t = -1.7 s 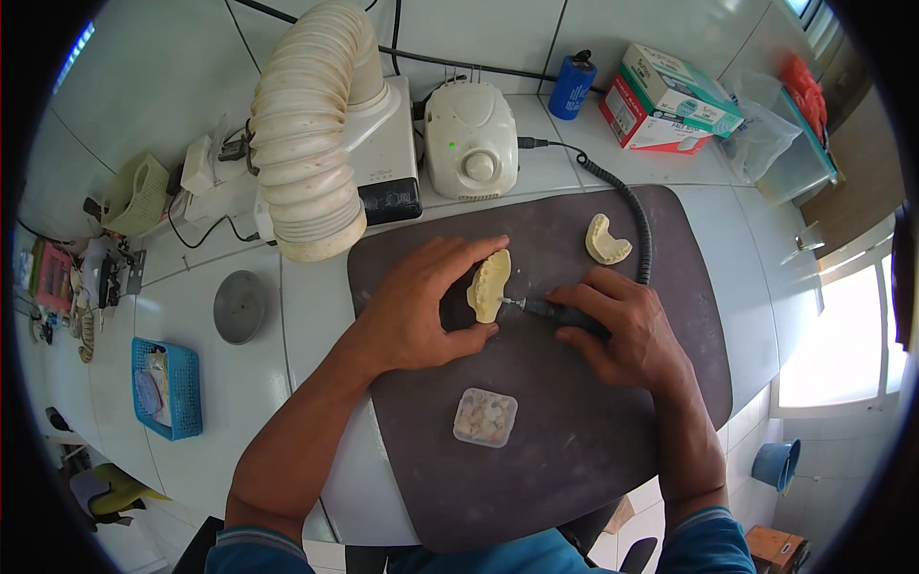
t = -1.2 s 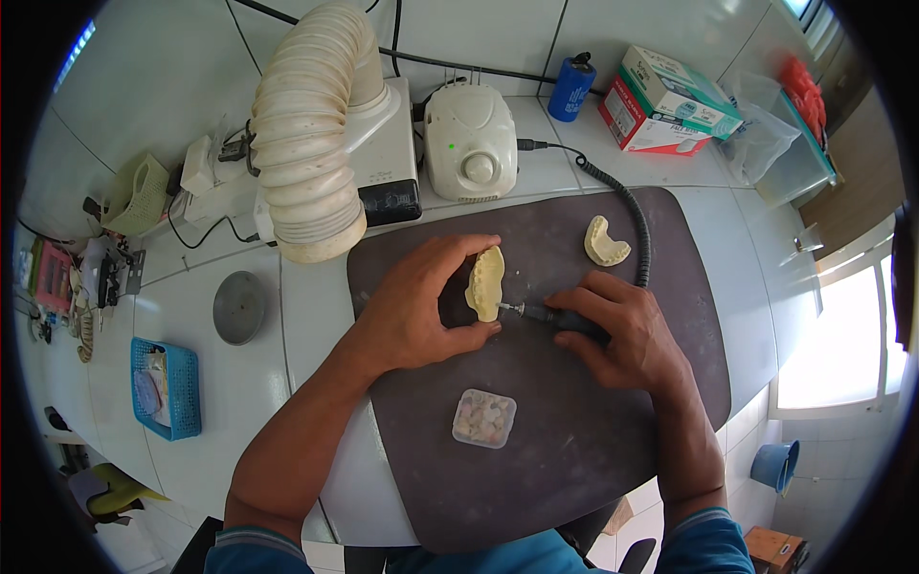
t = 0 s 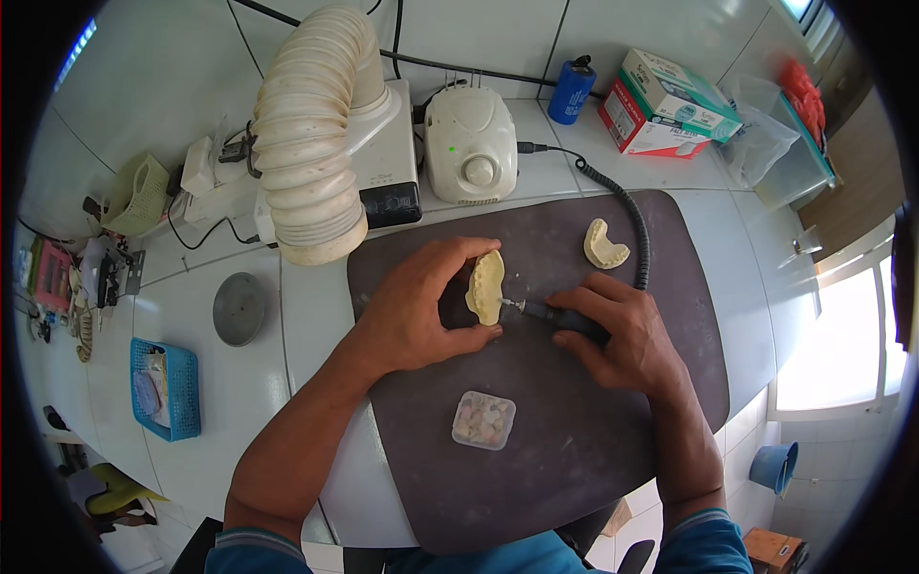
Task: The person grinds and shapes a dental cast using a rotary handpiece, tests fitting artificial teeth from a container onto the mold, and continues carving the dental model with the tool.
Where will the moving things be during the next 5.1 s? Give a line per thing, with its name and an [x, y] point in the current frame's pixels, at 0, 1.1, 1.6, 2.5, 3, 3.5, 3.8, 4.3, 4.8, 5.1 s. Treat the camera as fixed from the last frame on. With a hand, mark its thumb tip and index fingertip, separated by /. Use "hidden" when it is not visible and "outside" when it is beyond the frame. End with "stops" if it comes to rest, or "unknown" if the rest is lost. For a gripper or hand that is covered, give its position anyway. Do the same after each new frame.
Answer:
yellow plaster dental cast: [487, 288] [487, 293] [487, 292] [488, 294] [492, 287] [491, 287] [492, 288] [483, 276] [465, 240] [467, 236]
dark rotary handpiece with coiled cord: [563, 317] [562, 318] [561, 319] [560, 321] [566, 313] [561, 319] [560, 326] [591, 312] [610, 366] [604, 390]
left hand: [492, 334]/[496, 246] [486, 341]/[508, 249] [488, 341]/[501, 251] [490, 339]/[502, 250] [497, 345]/[504, 237] [495, 343]/[503, 241] [494, 341]/[503, 242] [493, 323]/[493, 224] [489, 285]/[472, 200] [480, 280]/[469, 199]
right hand: [561, 340]/[555, 304] [559, 341]/[553, 305] [561, 342]/[555, 307] [563, 342]/[555, 307] [571, 333]/[568, 303] [560, 339]/[561, 314] [561, 344]/[559, 318] [575, 316]/[581, 283] [581, 322]/[589, 297] [648, 259]/[650, 241]

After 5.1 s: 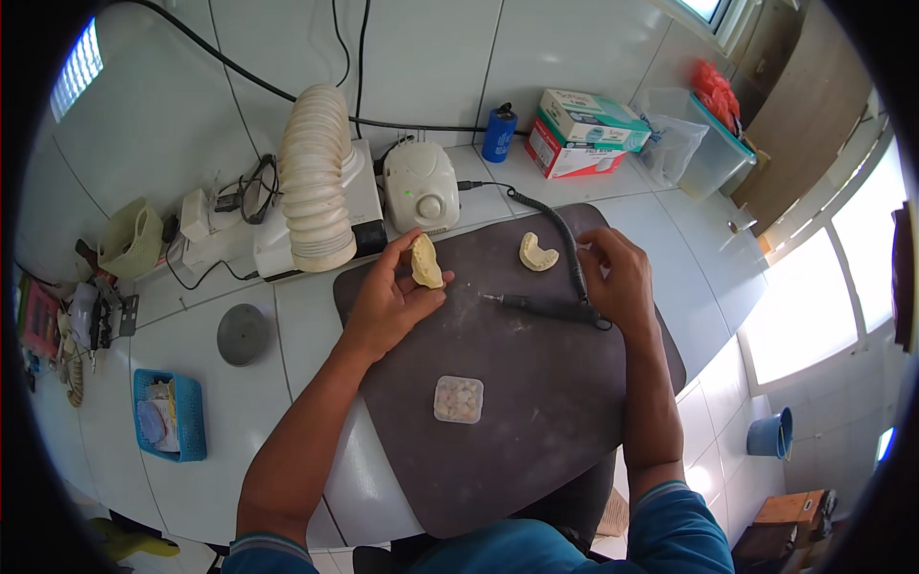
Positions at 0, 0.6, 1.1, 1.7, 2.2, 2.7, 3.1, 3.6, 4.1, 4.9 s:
yellow plaster dental cast: [425, 261] [437, 271] [451, 279] [447, 274] stops
small clear hinged container of artificial teeth: [458, 399] [458, 399] [458, 399] [457, 395] [463, 384] [461, 383] [456, 381] [463, 379] stops
left hand: [440, 295]/[424, 232] [454, 298]/[432, 247] [452, 292]/[434, 254] [451, 288]/[430, 255] [451, 283]/[430, 253] stops
right hand: [577, 259]/[577, 244] [523, 276]/[520, 258] [473, 305]/[470, 273] [468, 426]/[444, 384] [484, 404]/[441, 358] [475, 404]/[452, 360] [481, 368]/[460, 334] [483, 333]/[476, 327] [489, 373]/[486, 365] [479, 372]/[483, 362]

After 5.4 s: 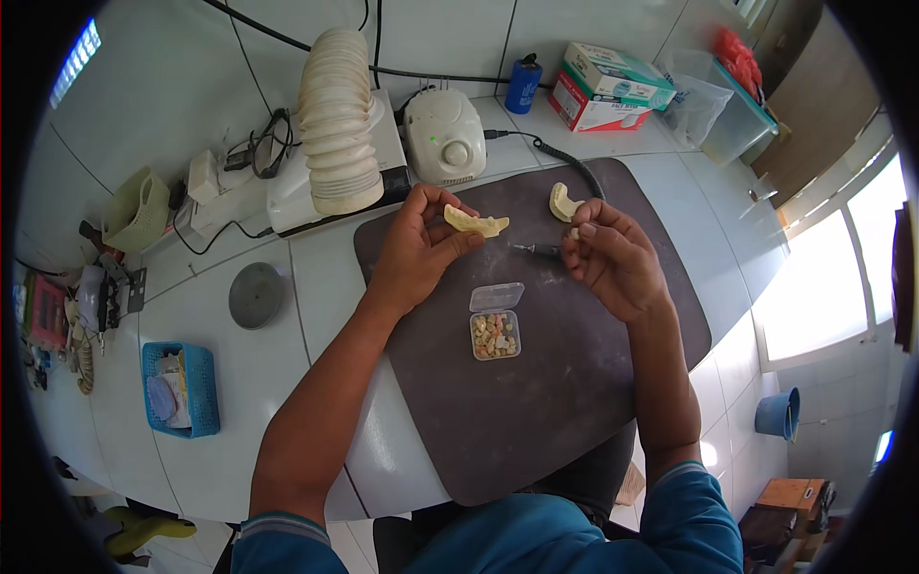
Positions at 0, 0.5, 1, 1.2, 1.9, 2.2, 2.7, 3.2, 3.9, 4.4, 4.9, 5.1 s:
yellow plaster dental cast: [475, 222] [492, 233] [492, 238] [491, 243] stops
small ivory artificial tooth: [574, 234] [548, 221] [536, 220] [518, 234] [507, 244] [507, 243] [506, 240] [512, 244] stops
left hand: [480, 235]/[458, 205] [493, 245]/[474, 212] [494, 256]/[478, 215] [496, 264]/[479, 220] [492, 262]/[481, 221] [492, 262]/[481, 221] [488, 256]/[479, 219] [491, 262]/[481, 224] stops
right hand: [586, 226]/[574, 219] [546, 231]/[536, 210] [531, 233]/[529, 211] [517, 249]/[518, 223] [505, 261]/[503, 236] [505, 260]/[504, 236] [511, 258]/[503, 229] [511, 255]/[510, 236] [510, 265]/[516, 235] [523, 254]/[510, 234] [517, 254]/[515, 241] [517, 256]/[517, 242]

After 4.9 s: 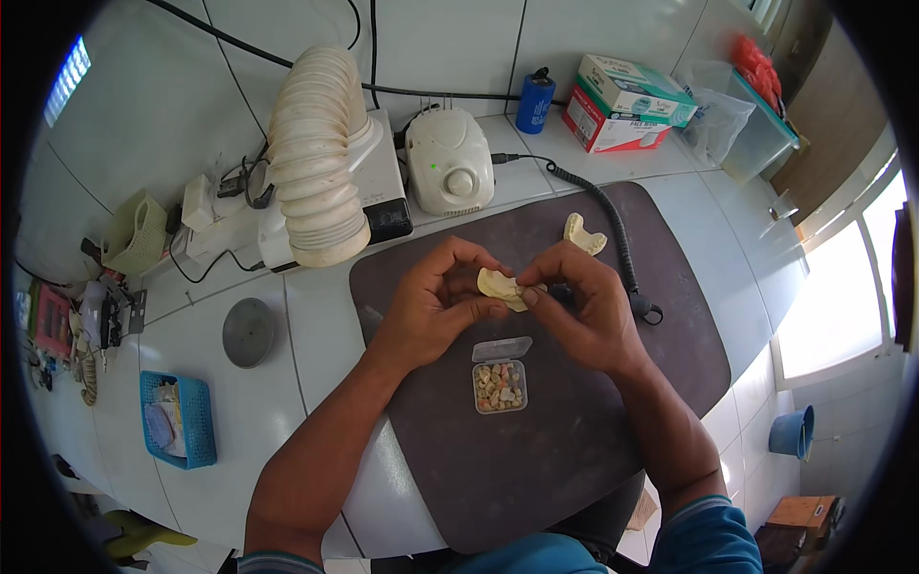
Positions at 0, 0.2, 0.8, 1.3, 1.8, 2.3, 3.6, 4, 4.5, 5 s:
right hand: [527, 296]/[525, 280] [527, 298]/[527, 282] [528, 298]/[519, 280] [526, 303]/[514, 273] [512, 313]/[513, 273] [514, 309]/[513, 276] [515, 301]/[516, 282] [507, 305]/[510, 280] [524, 307]/[525, 285] [528, 311]/[514, 284]

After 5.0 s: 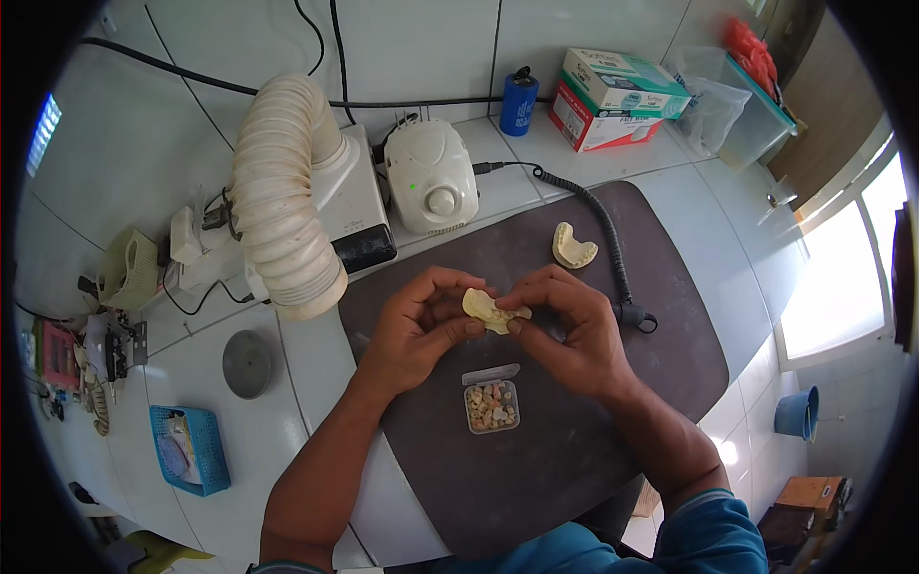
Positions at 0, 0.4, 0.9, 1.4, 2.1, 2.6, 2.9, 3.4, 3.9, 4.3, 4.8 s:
small ivory artificial tooth: [504, 313] [503, 310] [510, 310] [507, 311] [507, 312] [491, 297] [496, 302] hidden hidden hidden hidden
right hand: [517, 329]/[502, 303] [510, 327]/[501, 301] [511, 322]/[512, 297] [506, 326]/[512, 302] [507, 329]/[511, 296] [502, 338]/[505, 294] [519, 315]/[503, 288] [527, 307]/[501, 295] [518, 308]/[501, 290] [514, 312]/[503, 293] [510, 315]/[498, 287]

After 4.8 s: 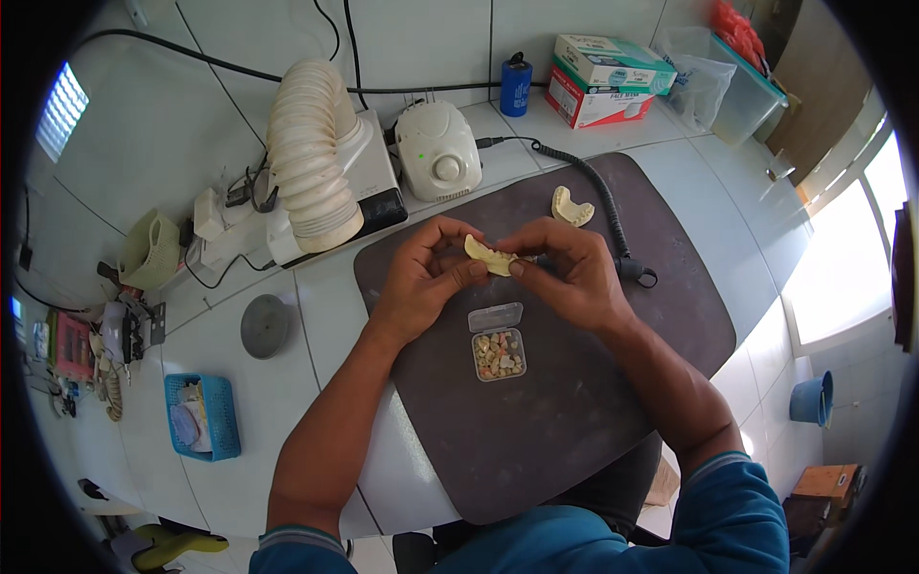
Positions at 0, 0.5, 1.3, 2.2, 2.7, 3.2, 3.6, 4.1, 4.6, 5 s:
left hand: [482, 267]/[476, 236] [474, 261]/[467, 242] [472, 261]/[468, 237] [471, 264]/[472, 246] [472, 263]/[471, 245] [475, 264]/[467, 231] [478, 272]/[471, 236] [484, 288]/[482, 258] [481, 289]/[485, 258] [481, 270]/[476, 233]
right hand: [514, 269]/[501, 244] [496, 282]/[493, 242] [494, 276]/[502, 241] [495, 288]/[503, 255] [498, 284]/[502, 252] [497, 275]/[499, 237] [505, 263]/[507, 231] [511, 280]/[514, 240] [512, 283]/[515, 245] [508, 264]/[507, 245]

